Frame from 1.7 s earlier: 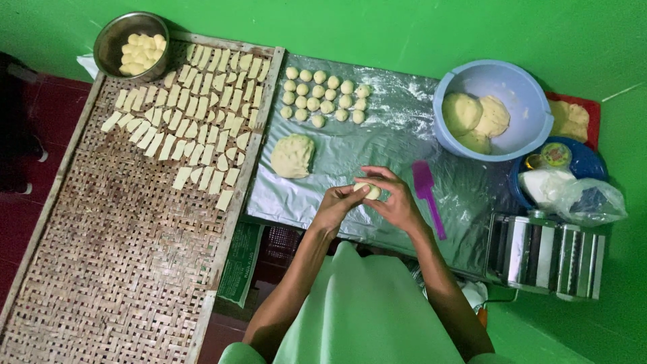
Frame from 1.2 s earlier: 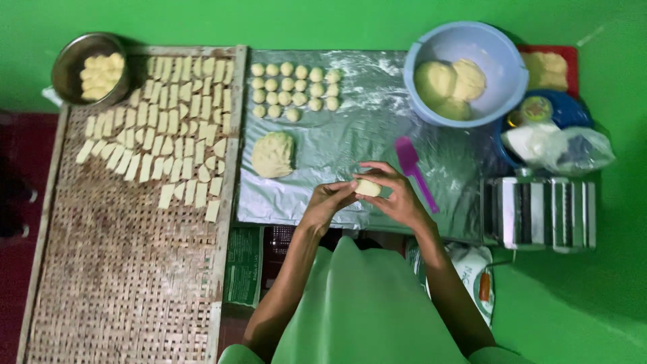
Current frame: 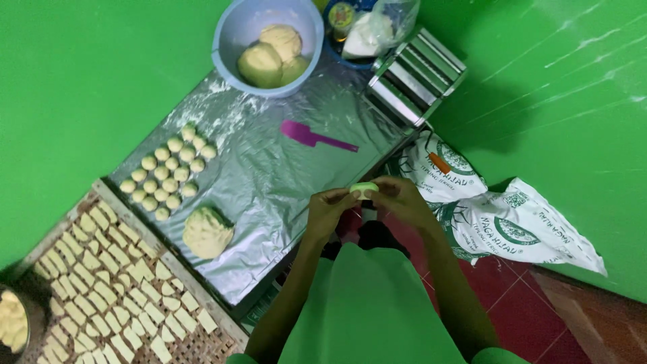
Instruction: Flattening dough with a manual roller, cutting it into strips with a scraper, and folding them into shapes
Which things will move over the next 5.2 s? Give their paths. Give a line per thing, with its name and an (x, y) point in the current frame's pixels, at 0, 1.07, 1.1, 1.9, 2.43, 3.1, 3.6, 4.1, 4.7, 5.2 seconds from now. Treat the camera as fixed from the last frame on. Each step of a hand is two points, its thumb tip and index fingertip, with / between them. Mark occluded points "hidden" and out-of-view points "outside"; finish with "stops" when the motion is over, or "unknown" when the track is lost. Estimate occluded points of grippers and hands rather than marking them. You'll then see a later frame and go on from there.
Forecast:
small piece of dough: (364, 188) (462, 121) (462, 121) (460, 122) (450, 123) (444, 120) (447, 121) (442, 113) (417, 88) (415, 90)
left hand: (359, 193)/(356, 192) (458, 119)/(448, 127) (458, 119)/(448, 127) (469, 120)/(460, 124) (456, 121)/(448, 125) (442, 120)/(434, 125) (439, 124)/(429, 130) (432, 121)/(424, 125) (401, 107)/(396, 102) (409, 95)/(408, 88)
right hand: (367, 195)/(367, 187) (474, 128)/(468, 104) (475, 128)/(469, 104) (464, 133)/(455, 107) (452, 127)/(442, 113) (444, 129)/(437, 115) (448, 128)/(443, 115) (444, 123)/(434, 106) (420, 96)/(413, 83) (419, 94)/(412, 89)

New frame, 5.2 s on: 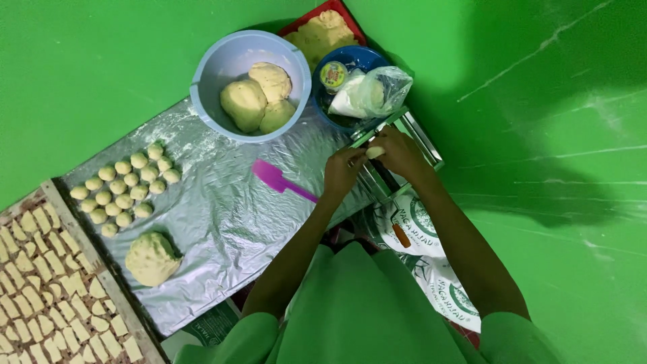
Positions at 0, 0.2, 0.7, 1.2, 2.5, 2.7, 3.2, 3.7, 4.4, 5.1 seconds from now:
small piece of dough: (374, 153) (376, 153) (378, 146) (387, 142) (379, 136) (381, 135) (389, 128) (378, 138) (378, 138) (376, 143)
dough roller crank with orange grip: (401, 236) (401, 236) (401, 236) (403, 225) (461, 209) (461, 195) (410, 210) (416, 228) (460, 195) (399, 223)
left hand: (365, 159)/(366, 151) (368, 157)/(368, 148) (374, 149)/(370, 146) (392, 152)/(389, 136) (385, 144)/(381, 134) (385, 143)/(382, 133) (392, 137)/(390, 126) (353, 154)/(353, 150) (357, 160)/(365, 159) (361, 153)/(359, 154)
right hand: (377, 158)/(371, 152) (376, 157)/(372, 151) (393, 161)/(397, 137) (394, 226)/(397, 217) (446, 211)/(450, 217) (448, 191)/(456, 200) (399, 207)/(402, 216) (398, 227)/(413, 240) (447, 194)/(458, 205) (393, 217)/(397, 230)

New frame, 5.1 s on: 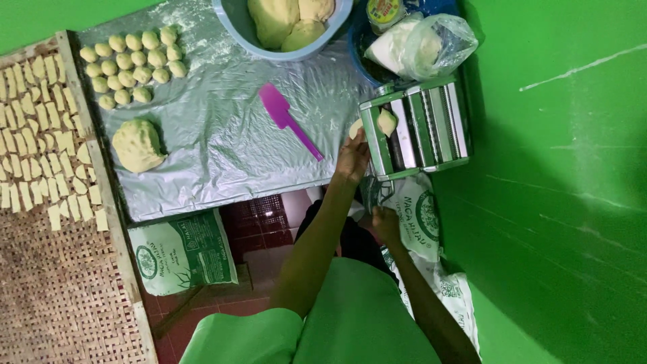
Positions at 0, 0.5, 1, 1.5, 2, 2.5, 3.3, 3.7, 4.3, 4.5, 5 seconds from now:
small piece of dough: (376, 124) (368, 125) (370, 125) (369, 126) (361, 126) (358, 130) (365, 133) (363, 132) (362, 134) stops
dough roller crank with orange grip: (377, 215) (377, 233) (448, 219) (413, 205) (367, 223) (422, 232) (407, 205) (378, 220) (459, 225) (459, 209) (390, 217)
left hand: (362, 128)/(363, 128) (349, 125)/(351, 124) (341, 126)/(351, 125) (340, 129)/(351, 129) (332, 129)/(344, 127) (326, 134)/(338, 132) (322, 140)/(341, 137) (321, 140)/(341, 134) (321, 140)/(341, 135) (322, 142)/(342, 137) (323, 147)/(342, 140)
right hand: (375, 207)/(374, 221) (365, 226)/(372, 247) (438, 212)/(444, 233) (409, 197)/(411, 210) (353, 222)/(364, 236) (411, 225)/(418, 243) (404, 200)/(406, 212) (368, 217)/(374, 232) (450, 217)/(452, 237) (454, 199)/(452, 214) (384, 207)/(386, 225)

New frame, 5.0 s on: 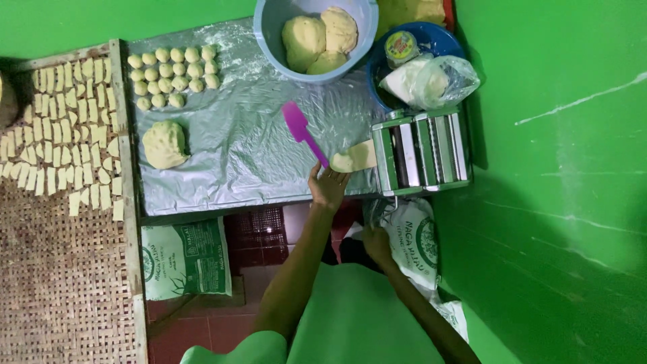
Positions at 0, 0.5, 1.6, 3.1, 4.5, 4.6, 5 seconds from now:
small piece of dough: (355, 157) (350, 155) (302, 138) (251, 143) (249, 138) stops
purple plastic scraper: (304, 132) (304, 132) (304, 132) (304, 132) (304, 132) (304, 132) (294, 123)
dough roller crank with orange grip: (373, 236) (428, 244) (439, 248) (439, 248) (439, 248) (439, 248) hidden
left hand: (317, 161)/(335, 158) (315, 159)/(332, 155) (258, 131)/(282, 130) (199, 161)/(205, 163) (241, 181)/(231, 160) (244, 185)/(232, 162) (254, 178)/(250, 173)
right hand: (368, 225)/(369, 243) (419, 236)/(418, 251) (366, 192)/(355, 191) (250, 106)/(257, 109) (256, 164)/(255, 143) (263, 157)/(265, 143) (300, 147)/(302, 132)

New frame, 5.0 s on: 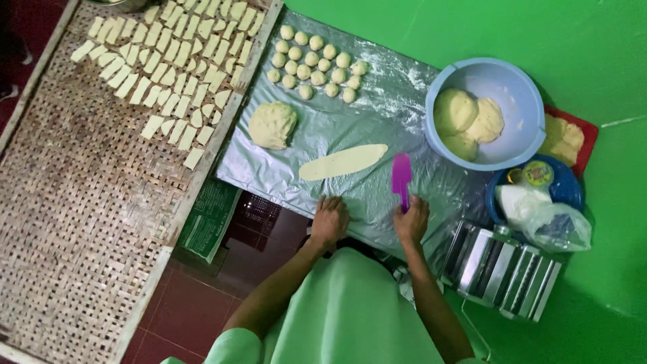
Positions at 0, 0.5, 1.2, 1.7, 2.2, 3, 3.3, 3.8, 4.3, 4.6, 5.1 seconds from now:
purple plastic scraper: (402, 182) (409, 168) (387, 158) (388, 157) (384, 157) (394, 177) (401, 176) (380, 160) stops
left hand: (348, 214)/(344, 206) (370, 181)/(375, 171) (382, 167)/(383, 146) (384, 170)/(384, 146) (377, 164)/(380, 140) (365, 179)/(368, 165) (365, 179)/(368, 165) (374, 176)/(376, 152) (378, 176)/(375, 153) (377, 176)/(376, 154) (358, 178)/(366, 156)
right hand: (399, 208)/(410, 198) (406, 191)/(411, 187) (393, 182)/(396, 176) (393, 177)/(394, 177) (390, 182)/(394, 175) (399, 207)/(403, 201) (407, 201)/(406, 199) (386, 180)/(385, 183) stops

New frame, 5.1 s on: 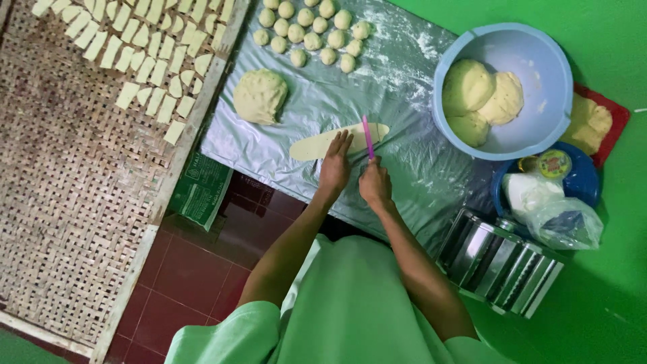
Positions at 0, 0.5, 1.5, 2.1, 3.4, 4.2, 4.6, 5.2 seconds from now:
purple plastic scraper: (368, 139) (367, 134) (370, 154) (360, 145) (359, 140) (363, 155) (363, 156) (369, 171)
left hand: (341, 160)/(352, 136) (352, 161)/(351, 144) (347, 165)/(350, 145) (344, 166)/(351, 144) (340, 172)/(348, 158) (342, 182)/(347, 163) stops
right hand: (370, 165)/(373, 163) (367, 162)/(371, 161) (373, 181)/(371, 181) (363, 171)/(365, 171) (356, 173)/(362, 166) (364, 182)/(367, 181) (363, 186)/(365, 184) (372, 194)/(372, 197)

